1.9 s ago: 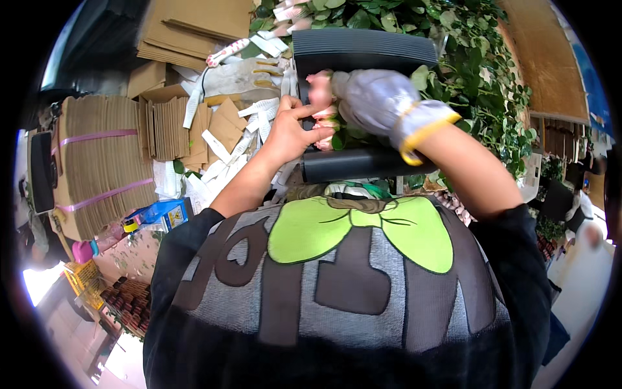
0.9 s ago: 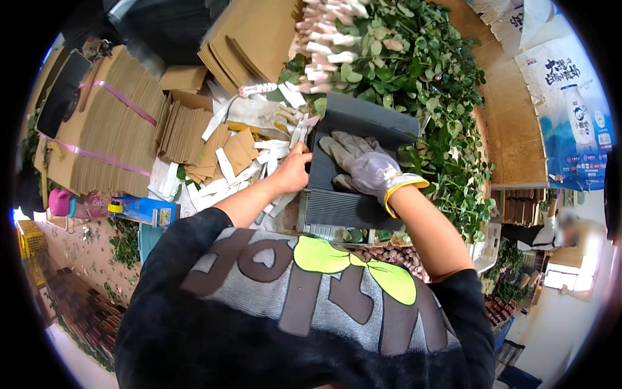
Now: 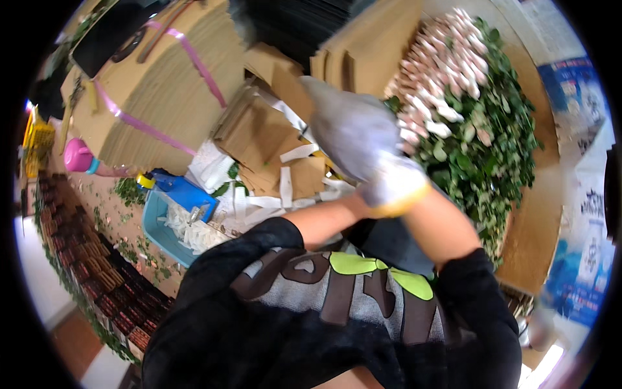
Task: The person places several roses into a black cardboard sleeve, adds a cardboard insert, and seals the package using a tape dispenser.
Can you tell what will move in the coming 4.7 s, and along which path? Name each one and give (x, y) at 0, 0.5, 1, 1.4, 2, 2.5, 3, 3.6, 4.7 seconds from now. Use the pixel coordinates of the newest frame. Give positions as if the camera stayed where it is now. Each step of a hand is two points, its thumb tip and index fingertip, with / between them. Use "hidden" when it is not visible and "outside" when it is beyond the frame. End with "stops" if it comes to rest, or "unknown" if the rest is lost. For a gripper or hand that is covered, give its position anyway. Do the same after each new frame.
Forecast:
black corrugated cardboard sleeve: (387, 241) (401, 229) (420, 227) stops
brown cardboard insert: (292, 92) (400, 229) (400, 232) (398, 224) (400, 229) stops
left hand: (401, 213)/(392, 207) (388, 182)/(382, 176) (396, 246)/(410, 223) (368, 242)/(399, 218) (393, 133)/(378, 138) (406, 83)/(421, 100) (407, 118)/(405, 108) (409, 113)/(411, 109) (415, 98)/(426, 105)
right hand: (330, 116)/(321, 104) (403, 236)/(407, 245) (396, 244)/(400, 245) (377, 256)/(383, 257) (523, 131)/(521, 121) (508, 102)/(510, 98) (517, 143)/(515, 138) (486, 120)/(489, 110) (468, 174)/(485, 153)

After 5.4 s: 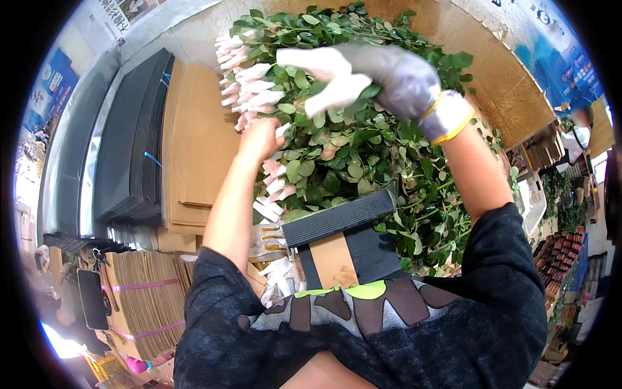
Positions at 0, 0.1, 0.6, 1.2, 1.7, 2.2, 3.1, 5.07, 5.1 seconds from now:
bunch of pink roses: (367, 83) (345, 108) (518, 21) (501, 25) (505, 27) (349, 64) (467, 50) (358, 140) (351, 161)
left hand: (284, 137)/(282, 125) (294, 124)/(292, 109) (284, 142)/(281, 126) (267, 136)/(262, 124) (278, 174)/(272, 148) (276, 179)/(279, 148) (264, 199)/(251, 160) (256, 144)/(282, 136) (261, 151)/(288, 144)
right hand: (349, 84)/(322, 63) (338, 101)/(305, 86) (528, 2)/(535, 3) unknown

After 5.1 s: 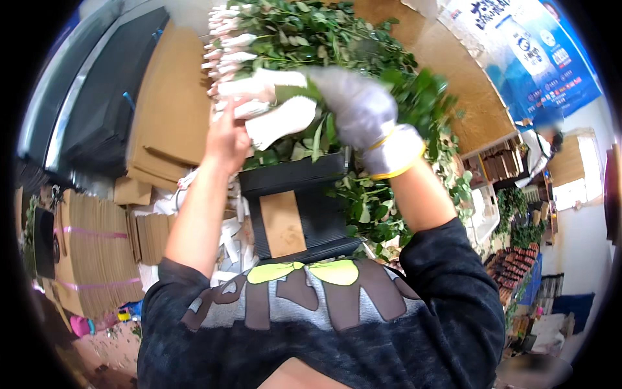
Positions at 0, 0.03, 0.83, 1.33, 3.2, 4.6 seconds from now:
bunch of pink roses: (321, 105) (312, 122) (346, 140) (330, 137) (518, 105) (306, 207)
left hand: (229, 98)/(253, 97) (232, 104)/(257, 104) (217, 228)/(205, 201) (215, 202)/(206, 186) (281, 239)/(280, 234) (282, 256)/(288, 241)
right hand: (322, 103)/(305, 84) (314, 114)/(296, 93) (319, 144)/(308, 123) (302, 140)/(292, 117) (541, 96)/(561, 92) (303, 228)/(308, 223)

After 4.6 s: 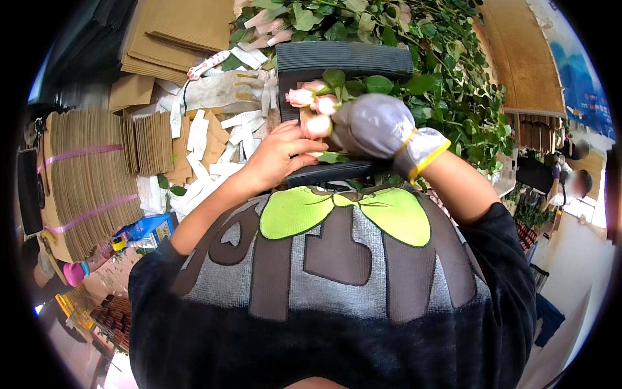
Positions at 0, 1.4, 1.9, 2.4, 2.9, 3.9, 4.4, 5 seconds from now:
bunch of pink roses: (348, 107) (346, 124) (354, 118) (347, 124) (348, 121) (340, 127) (340, 125) (340, 122)
left hand: (312, 162)/(323, 144) (315, 143)/(323, 119) (309, 130)/(317, 119) (311, 127)/(319, 110) (305, 128)/(308, 102) (312, 130)/(314, 104) (313, 130)/(312, 100) (309, 127)/(304, 100)
right hand: (341, 131)/(347, 127) (375, 114)/(375, 114) (428, 97)/(436, 93) (413, 103)/(414, 105) (411, 103)/(411, 105) (346, 115)/(346, 104) (333, 110)/(336, 104) (338, 142)/(341, 137)

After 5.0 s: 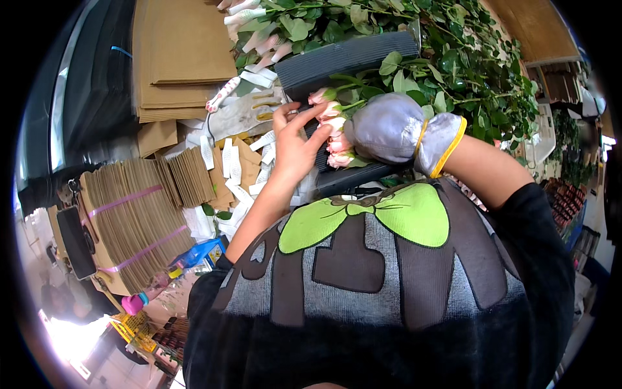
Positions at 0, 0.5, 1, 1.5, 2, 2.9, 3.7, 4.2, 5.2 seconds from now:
black corrugated cardboard sleeve: (354, 109) (354, 109) (354, 109) (354, 109) (354, 109) (354, 109) (354, 109) (354, 109) (365, 117)
bunch of pink roses: (362, 122) (366, 117) (364, 117) (366, 115) (390, 114) hidden (384, 102) (384, 102) hidden
brown cardboard insert: hidden hidden hidden hidden hidden (327, 155) (347, 124) (332, 118) (347, 144)
left hand: (333, 134)/(321, 109) (344, 152)/(333, 121) (344, 149)/(333, 119) (346, 150)/(335, 121) (366, 145)/(355, 115) (351, 138)/(343, 115) (307, 146)/(302, 128) (336, 168)/(337, 118) (301, 149)/(314, 129)
right hand: (365, 142)/(367, 137) (365, 141)/(365, 132) (368, 153)/(372, 146) (371, 154)/(369, 148) (183, 189)/(176, 186) (329, 129)/(309, 102) (365, 121)/(377, 118) (358, 142)/(359, 133) (340, 194)/(309, 173)

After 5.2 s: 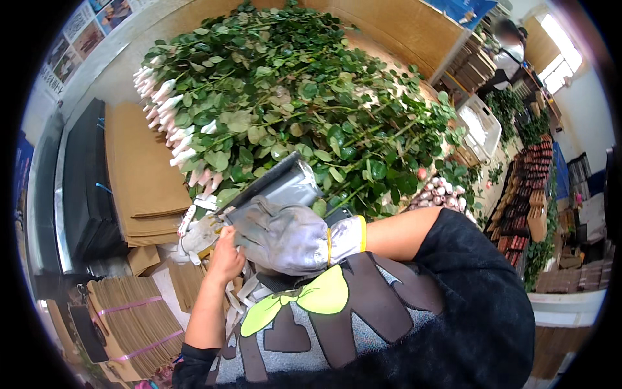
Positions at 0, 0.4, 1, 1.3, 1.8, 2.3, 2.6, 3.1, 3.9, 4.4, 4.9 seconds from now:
black corrugated cardboard sleeve: (280, 214) (281, 216) (271, 215) (272, 217) (282, 207) (267, 224) (266, 228) (264, 226) (270, 222) stops
gray metal stapler: hidden hidden hidden hidden hidden hidden (238, 288) (238, 288) (241, 251) (245, 241) (267, 282)
left hand: (251, 252)/(255, 234) (273, 262)/(271, 231) (240, 250)/(250, 210) (282, 250)/(254, 214) (284, 234)/(271, 212) (265, 281)/(259, 279) (278, 294)/(261, 280) (260, 286)/(231, 280) (244, 283)/(237, 240) (256, 267)/(243, 247) (265, 293)/(255, 269)
right hand: (279, 276)/(245, 266) (292, 269)/(257, 284) (266, 232)/(262, 222) (263, 219)/(256, 207) (317, 181)/(301, 156) (256, 220)/(245, 202) (254, 212)/(244, 201) (254, 217)/(247, 202) (260, 216)/(250, 206) (263, 206)/(251, 200) (261, 196)/(252, 193)

